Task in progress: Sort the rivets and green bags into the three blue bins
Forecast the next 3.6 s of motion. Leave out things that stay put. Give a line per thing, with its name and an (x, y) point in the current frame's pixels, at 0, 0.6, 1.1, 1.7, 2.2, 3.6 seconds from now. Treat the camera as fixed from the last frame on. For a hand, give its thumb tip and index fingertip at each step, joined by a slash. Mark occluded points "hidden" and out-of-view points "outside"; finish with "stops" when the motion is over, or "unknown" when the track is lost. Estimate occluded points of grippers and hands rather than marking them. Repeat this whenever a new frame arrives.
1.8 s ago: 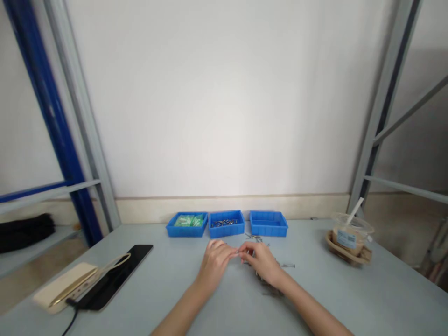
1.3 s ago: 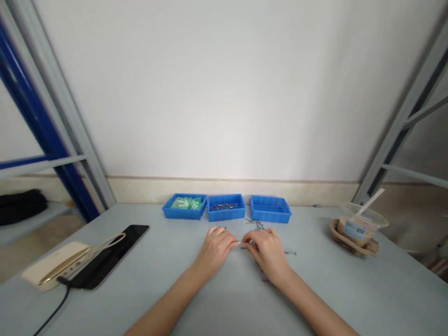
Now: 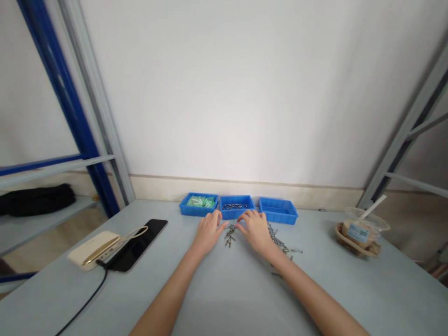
metal rivet: hidden (238, 232) (240, 229) (245, 193) hidden hidden
left hand: (227, 223)/(223, 220) (233, 233)/(234, 234) (236, 231)/(235, 234) (228, 221)/(224, 220) (234, 232)/(232, 233) (236, 231)/(234, 237)
right hand: (236, 221)/(239, 219) (241, 235)/(241, 237) (241, 229)/(240, 232) (243, 200)/(244, 199) (239, 233)/(239, 232) (240, 231)/(239, 232)

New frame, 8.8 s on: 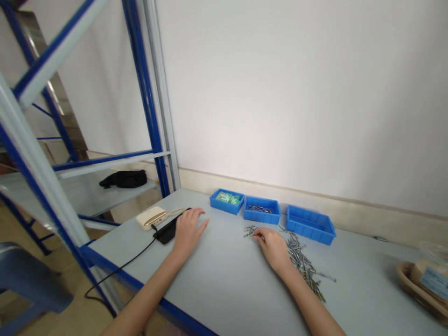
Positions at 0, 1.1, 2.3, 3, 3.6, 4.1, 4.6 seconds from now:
metal rivet: hidden (255, 231) (260, 232) (256, 232) (257, 234) (264, 193) hidden
left hand: (210, 221)/(206, 215) (254, 230)/(251, 234) (249, 223)/(246, 228) (255, 235)/(251, 235) (256, 234)/(254, 235) (241, 216)/(237, 222) (229, 224)/(227, 221)
right hand: (258, 235)/(255, 237) (258, 233)/(255, 233) (266, 233)/(266, 232) (259, 234)/(257, 237) (258, 234)/(257, 240) (263, 195)/(264, 196) (254, 235)/(253, 236)

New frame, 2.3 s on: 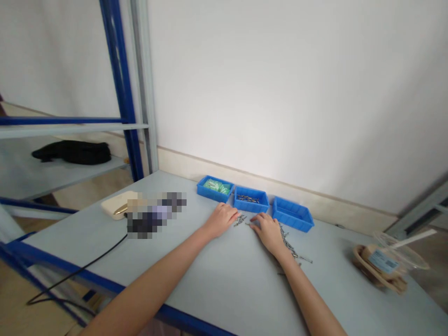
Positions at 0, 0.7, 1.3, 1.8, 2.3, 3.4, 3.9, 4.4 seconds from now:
metal rivet: (249, 223) (247, 223) (248, 226) (257, 186) hidden hidden hidden hidden
left hand: (240, 214)/(236, 219) (247, 226)/(242, 227) (248, 226)/(245, 226) (234, 207)/(227, 213) (221, 216)/(218, 213) (245, 234)/(242, 228) (246, 219)/(242, 225) (194, 223)/(195, 218)
right hand: (255, 224)/(254, 223) (251, 226)/(248, 228) (250, 226)/(248, 231) (256, 188)/(256, 188) (244, 226)/(242, 226) (245, 223)/(246, 224) (250, 220)/(248, 220) (247, 225)/(245, 227)

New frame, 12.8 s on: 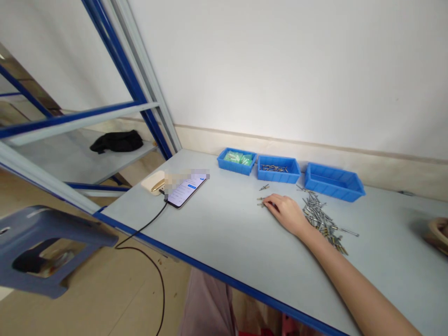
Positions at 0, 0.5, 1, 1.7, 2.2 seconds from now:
metal rivet: (262, 201) (262, 200) (276, 186) (275, 189) (276, 191)
right hand: (266, 203)/(263, 205) (267, 202)/(264, 204) (278, 185)/(272, 188) (278, 190)/(275, 189) (279, 192)/(276, 193)

